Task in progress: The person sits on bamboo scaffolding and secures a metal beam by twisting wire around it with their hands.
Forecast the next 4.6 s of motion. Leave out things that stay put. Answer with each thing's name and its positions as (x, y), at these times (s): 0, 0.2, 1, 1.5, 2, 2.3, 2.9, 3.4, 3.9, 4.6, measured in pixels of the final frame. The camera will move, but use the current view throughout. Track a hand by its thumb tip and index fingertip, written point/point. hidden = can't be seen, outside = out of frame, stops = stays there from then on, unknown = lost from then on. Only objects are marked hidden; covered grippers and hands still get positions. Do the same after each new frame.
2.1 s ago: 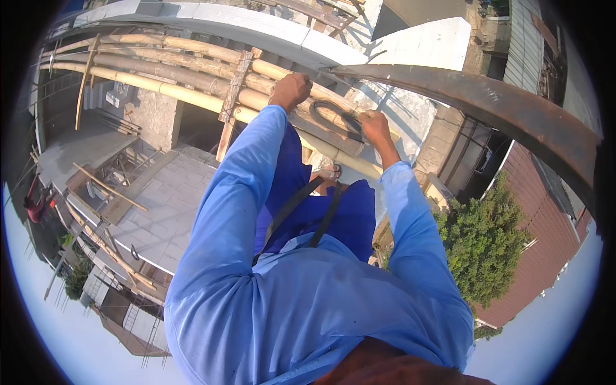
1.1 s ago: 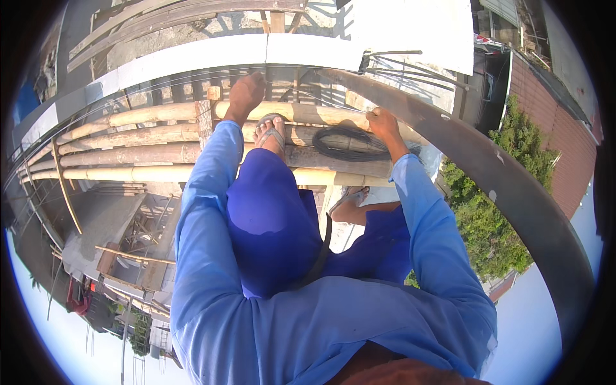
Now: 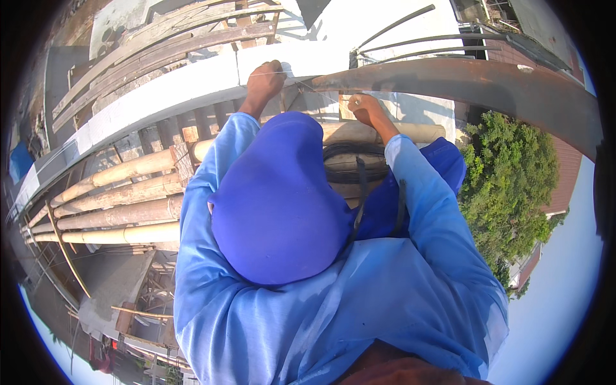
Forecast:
left hand: (284, 75)/(279, 72) (283, 74)/(278, 70) (280, 73)/(273, 71) (279, 72)/(272, 70) (278, 72)/(272, 70) (278, 72)/(272, 70) (277, 72)/(270, 69) (277, 72)/(270, 69) (279, 71)/(273, 69) (297, 94)/(292, 93)
right hand: (350, 105)/(350, 103) (337, 102)/(339, 96) (342, 113)/(340, 110) (331, 113)/(334, 111) (330, 116)/(332, 111) (332, 115)/(333, 111) (328, 116)/(331, 110) (329, 116)/(332, 109) (335, 116)/(335, 111) (322, 108)/(322, 97)

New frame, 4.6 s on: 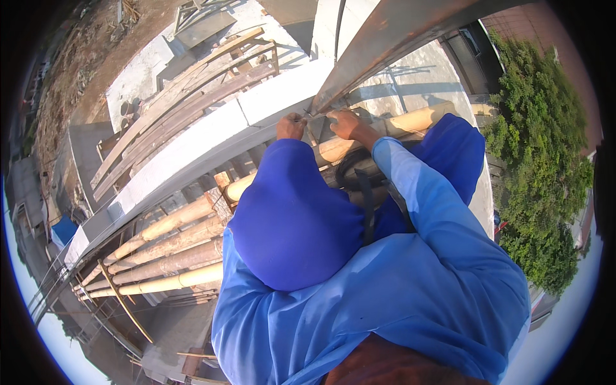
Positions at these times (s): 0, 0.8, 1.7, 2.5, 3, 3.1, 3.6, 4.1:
thin white string: (316, 116) (304, 126) (301, 122) (316, 114) (326, 107) (328, 110) stops
left hand: (305, 120)/(300, 120) (295, 144)/(293, 134) (270, 223)/(265, 218) (280, 124)/(286, 122) (284, 113)/(283, 111) (283, 112)/(284, 111) stops
right hand: (331, 125)/(328, 115) (328, 117)/(332, 117) (350, 102)/(352, 103) (351, 103)/(356, 100) (344, 97)/(341, 85) (344, 93)/(340, 80) (342, 97)/(342, 86) (349, 91)/(345, 86)

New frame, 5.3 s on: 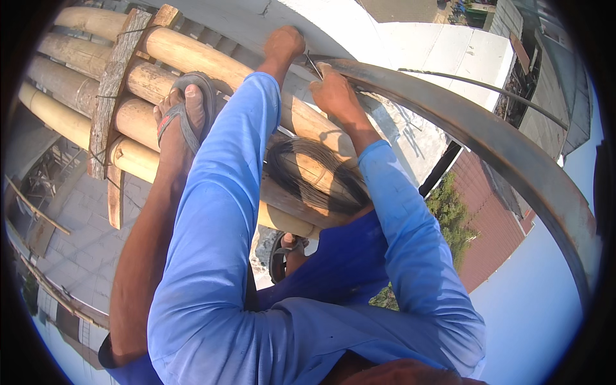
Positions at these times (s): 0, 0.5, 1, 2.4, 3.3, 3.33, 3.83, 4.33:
left hand: (296, 38)/(294, 38) (303, 43)/(301, 43) (306, 46)/(307, 46) (310, 46)/(310, 47) (312, 44)/(306, 46) (311, 45)/(308, 46) (311, 46)/(307, 47) (317, 47)/(311, 53)
right hand: (320, 84)/(324, 66) (319, 85)/(327, 65) (318, 84)/(327, 61) (321, 81)/(330, 60) (318, 77)/(316, 60) (318, 74)/(316, 60) (318, 61)/(326, 46) (311, 80)/(317, 71)

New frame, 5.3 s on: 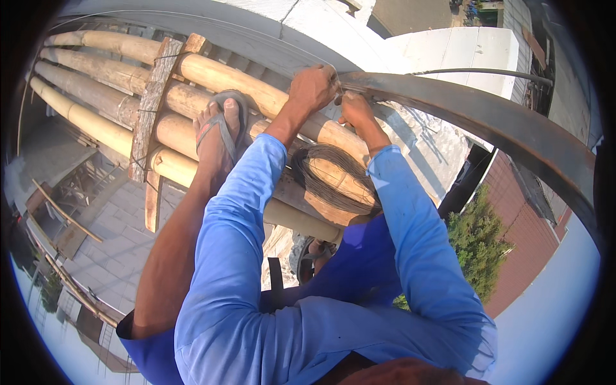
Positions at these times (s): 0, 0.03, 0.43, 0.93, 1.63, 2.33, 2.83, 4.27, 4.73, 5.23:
thin white string: (332, 69) (331, 65) (334, 87) (340, 82) (271, 80) (251, 35) (335, 67) (353, 99) (263, 64) (257, 87)
left hand: (338, 84)/(328, 81) (343, 85)/(335, 81) (342, 95)/(334, 92) (300, 84)/(305, 61) (178, 68)/(175, 44) (105, 55)/(106, 57) (321, 50)/(315, 53) (346, 102)/(340, 104) (185, 63)/(185, 64) (136, 68)/(134, 68)
right hand: (342, 96)/(339, 101) (343, 96)/(340, 100) (336, 104)/(335, 102) (373, 116)/(371, 117) (328, 114)/(323, 112) (330, 91)/(322, 89) (364, 83)/(359, 80) (314, 149)/(307, 139) (330, 97)/(332, 73) (340, 104)/(344, 105)

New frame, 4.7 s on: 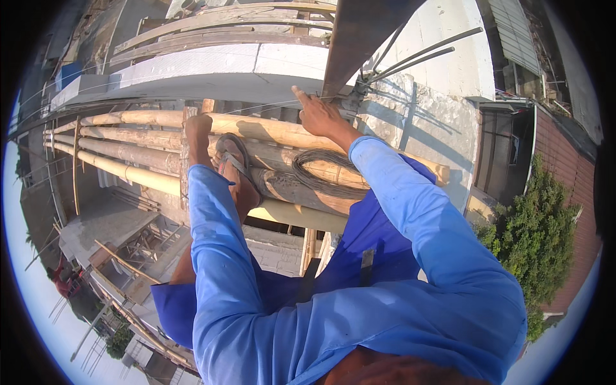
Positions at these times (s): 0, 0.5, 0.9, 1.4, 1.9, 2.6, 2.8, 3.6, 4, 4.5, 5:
thin white string: (255, 107) (257, 125) (314, 102) (310, 101) (321, 101) (326, 112) (320, 109) (309, 97) (293, 100) (283, 100) (273, 103)
left hand: (205, 122)/(206, 123) (170, 133)/(169, 133) (302, 73)/(303, 77) (299, 88)/(297, 94) (292, 87)/(292, 89) (314, 101)/(315, 103) (308, 101)/(309, 103) (294, 87)/(298, 92) (260, 86)/(265, 86) (248, 88)/(250, 90) (220, 92)/(224, 93)
right hand: (305, 112)/(302, 94) (327, 115)/(333, 116) (334, 118)/(340, 118) (335, 121)/(338, 122) (338, 120)/(340, 120) (318, 129)/(324, 127) (308, 127)/(312, 127) (304, 105)/(302, 107) (307, 103)/(309, 98) (309, 104)/(310, 103) (313, 103)/(315, 107)

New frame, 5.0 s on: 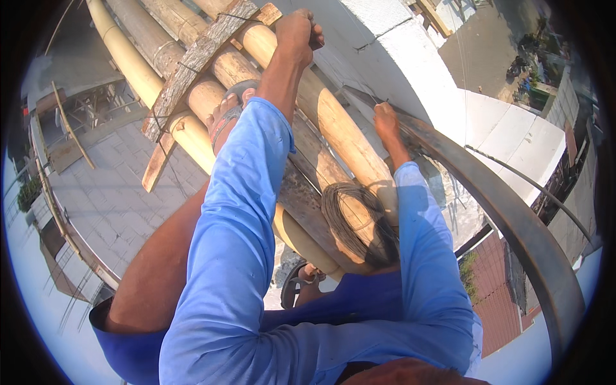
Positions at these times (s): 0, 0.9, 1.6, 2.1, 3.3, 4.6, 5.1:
thin white string: (348, 75) (292, 72) (381, 94) (378, 101) (369, 115) (372, 98) (381, 112)
left hand: (309, 13)/(313, 19) (199, 69)/(194, 72) (371, 99)/(368, 94) (363, 75)/(360, 76) (353, 95)/(349, 93) (372, 60)/(368, 59) (384, 73)/(381, 72)
right hand: (379, 107)/(374, 110) (378, 99)/(376, 105) (384, 99)/(378, 100) (383, 134)/(387, 124) (377, 128)/(375, 130) (388, 130)/(388, 132) (387, 133)/(386, 131)

